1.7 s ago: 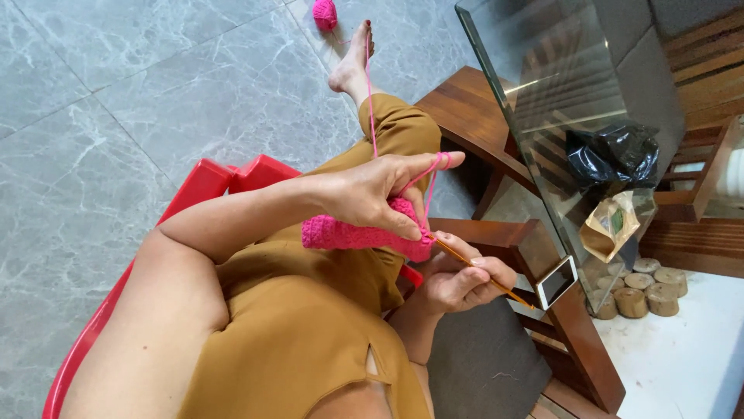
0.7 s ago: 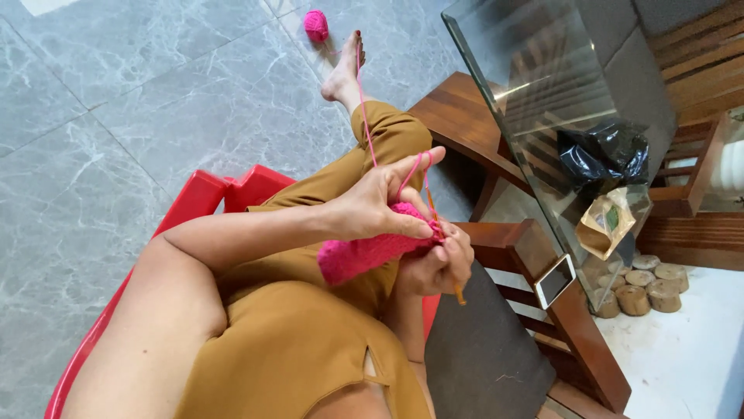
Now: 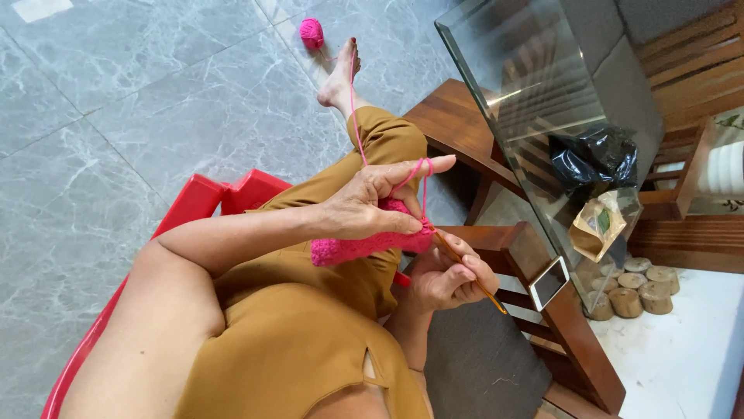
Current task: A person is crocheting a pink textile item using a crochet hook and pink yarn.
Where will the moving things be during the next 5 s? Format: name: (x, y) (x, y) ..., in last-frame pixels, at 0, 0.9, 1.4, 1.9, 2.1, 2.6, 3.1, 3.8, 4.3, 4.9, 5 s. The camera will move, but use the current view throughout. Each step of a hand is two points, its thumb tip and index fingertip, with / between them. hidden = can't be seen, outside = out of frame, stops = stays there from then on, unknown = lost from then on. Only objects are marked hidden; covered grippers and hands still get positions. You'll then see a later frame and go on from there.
orange crochet hook: (468, 271) (480, 270) (463, 288) (478, 266) (473, 265) (454, 252) (438, 242) (467, 269) (472, 279) (479, 269) (481, 256)
pink crocheted piece: (372, 242) (381, 241) (389, 234) (370, 250) (375, 248) (382, 255) (382, 259) (371, 242) (367, 251) (360, 247) (369, 252)
left hand: (424, 235)/(451, 165) (414, 241)/(462, 186) (411, 228)/(450, 187) (418, 241)/(457, 217) (428, 240)/(458, 199) (436, 251)/(458, 179) (434, 238)/(451, 168) (425, 225)/(451, 173) (422, 226)/(451, 195) (408, 250)/(440, 228) (420, 245)/(448, 222)
right hand: (474, 278)/(469, 264) (493, 278)/(485, 269) (466, 293)/(465, 281) (495, 275)/(484, 266) (485, 270)/(477, 261) (454, 258)/(454, 251) (433, 236)/(436, 251) (467, 273)/(473, 268) (468, 284)/(475, 280) (492, 275)/(491, 271) (489, 259)/(489, 250)

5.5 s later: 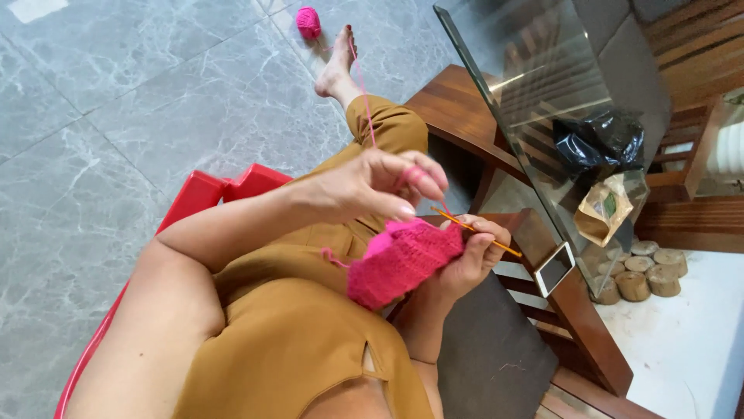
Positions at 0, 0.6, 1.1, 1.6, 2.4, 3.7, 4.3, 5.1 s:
orange crochet hook: (475, 232) (456, 255) (486, 238) (493, 252) (442, 251) (482, 277) (457, 244) (468, 246)
pink crocheted piece: (402, 261) (438, 232) (390, 242) (398, 236) (392, 239) (395, 242) (387, 248) (383, 239)
left hand: (413, 222)/(437, 192) (432, 232)/(451, 164) (428, 224)/(453, 170) (422, 222)/(450, 176) (425, 221)/(443, 180) (424, 220)/(452, 154) (431, 241)/(449, 144) (424, 226)/(442, 139)
right hand: (494, 239)/(477, 231) (457, 249)/(458, 249) (505, 250)/(491, 237) (506, 257)/(489, 247) (432, 253)/(439, 246) (490, 280)/(482, 268) (458, 251)/(457, 242) (478, 255)/(470, 242)

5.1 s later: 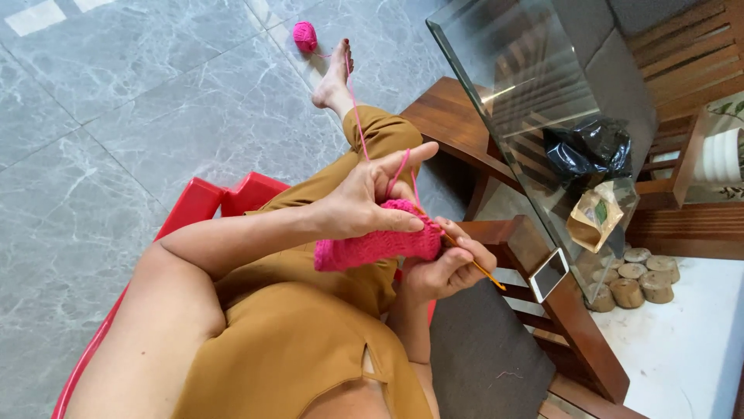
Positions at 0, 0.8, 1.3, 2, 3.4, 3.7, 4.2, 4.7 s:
orange crochet hook: (462, 250) (475, 260) (473, 247) (430, 244) (479, 265) (479, 271) (457, 243) (429, 233)
pink crocheted piece: (379, 244) (379, 246) (375, 255) (396, 224) (370, 248) (372, 250) (377, 251) (374, 244)
left hand: (419, 231)/(434, 147) (412, 221)/(446, 171) (414, 234)/(446, 193) (420, 230)/(441, 180) (410, 227)/(442, 192) (417, 234)/(447, 192) (422, 232)/(444, 168) (423, 224)/(437, 157)
right hand: (471, 259)/(463, 247) (488, 263)/(479, 253) (491, 250)/(475, 242) (423, 231)/(427, 233) (490, 269)/(477, 259) (494, 276)/(484, 265) (463, 250)/(461, 240) (428, 220)/(428, 231)

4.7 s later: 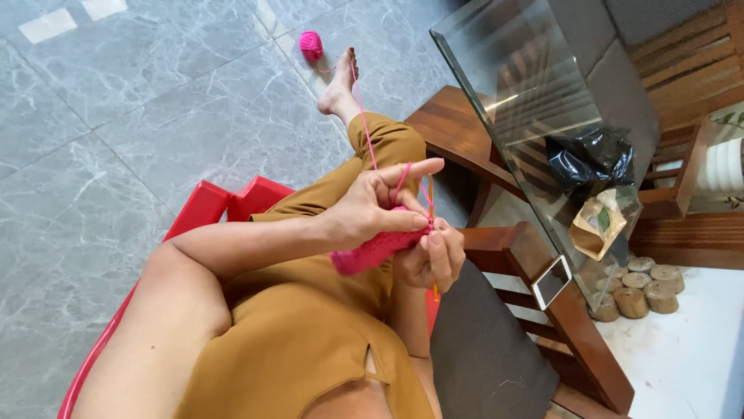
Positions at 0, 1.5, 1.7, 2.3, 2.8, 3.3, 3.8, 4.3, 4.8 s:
orange crochet hook: (432, 237) (463, 299) (487, 283) (482, 235) (470, 233) (487, 248) (450, 268) (473, 236) (484, 243)
pink crocheted piece: (379, 247) (367, 244) (368, 250) (370, 247) (405, 266) (424, 279) (445, 241) (388, 255) (399, 249)
left hand: (427, 227)/(442, 162) (408, 228)/(433, 207) (421, 249)/(446, 213) (426, 242)/(450, 212) (391, 159)/(416, 150) (404, 241)/(456, 170) (429, 239)/(425, 141) (431, 236)/(446, 156) (425, 239)/(447, 160)
right hand: (431, 224)/(432, 235) (458, 312)/(465, 291) (495, 297)/(485, 280) (499, 235)/(487, 229) (486, 228)/(471, 233) (505, 243)/(490, 244) (448, 261)/(454, 261) (496, 241)/(480, 232) (506, 247)/(491, 242)

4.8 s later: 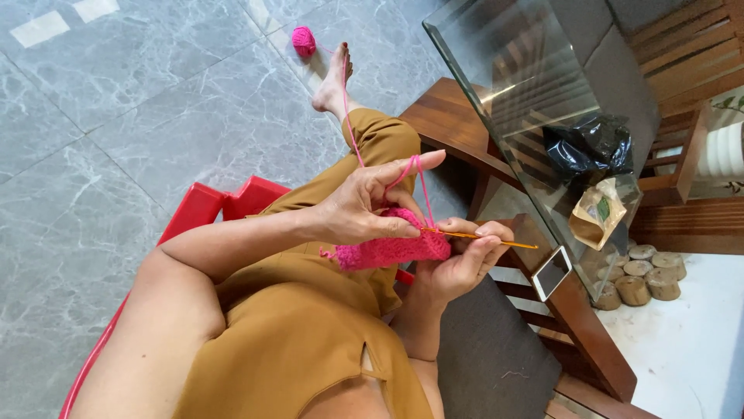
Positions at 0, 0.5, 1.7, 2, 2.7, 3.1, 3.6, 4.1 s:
orange crochet hook: (479, 237) (473, 270) (480, 271) (459, 257) (432, 241) (463, 275) (472, 266) (473, 263)
pink crocheted piece: (391, 247) (421, 238) (380, 255) (374, 255) (368, 249) (374, 244) (372, 255) (379, 252)
left hand: (418, 236)/(437, 154) (420, 222)/(440, 173) (413, 228)/(443, 175) (417, 232)/(444, 173) (417, 228)/(435, 172) (416, 231)/(434, 183) (408, 229)/(430, 209) (403, 227)/(423, 221)
right hand: (501, 241)/(486, 236) (484, 257)/(467, 262) (494, 277)/(480, 264) (468, 268)/(463, 258) (428, 231)/(431, 240) (469, 279)/(464, 266) (484, 272)/(475, 264) (485, 265)/(478, 258)

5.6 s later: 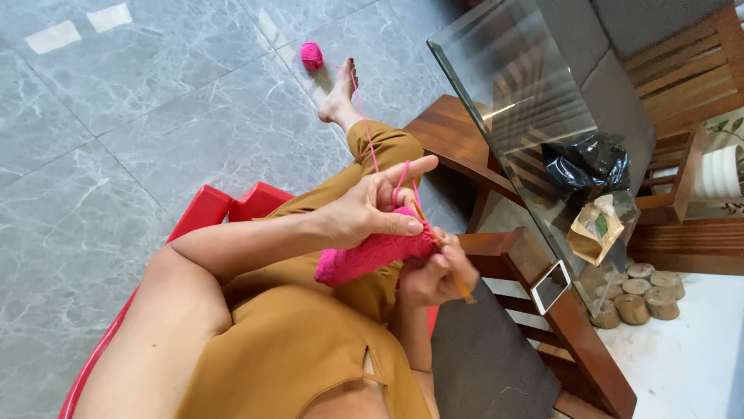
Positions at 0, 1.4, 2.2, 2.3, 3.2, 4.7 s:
orange crochet hook: (442, 251) (459, 255) (470, 244) (474, 250) (441, 247) (431, 248)
pink crocheted piece: (374, 253) (367, 243) (370, 245) (370, 245) (407, 232) (389, 247)
left hand: (421, 231)/(433, 161) (410, 227)/(434, 204) (410, 245)/(439, 208) (410, 243)/(438, 205) (427, 236)/(419, 142) (422, 234)/(435, 177)
right hand: (447, 254)/(444, 255) (476, 264)/(473, 258) (484, 246)/(476, 242) (486, 251)/(479, 246) (436, 241)/(438, 241) (430, 239)/(431, 244)

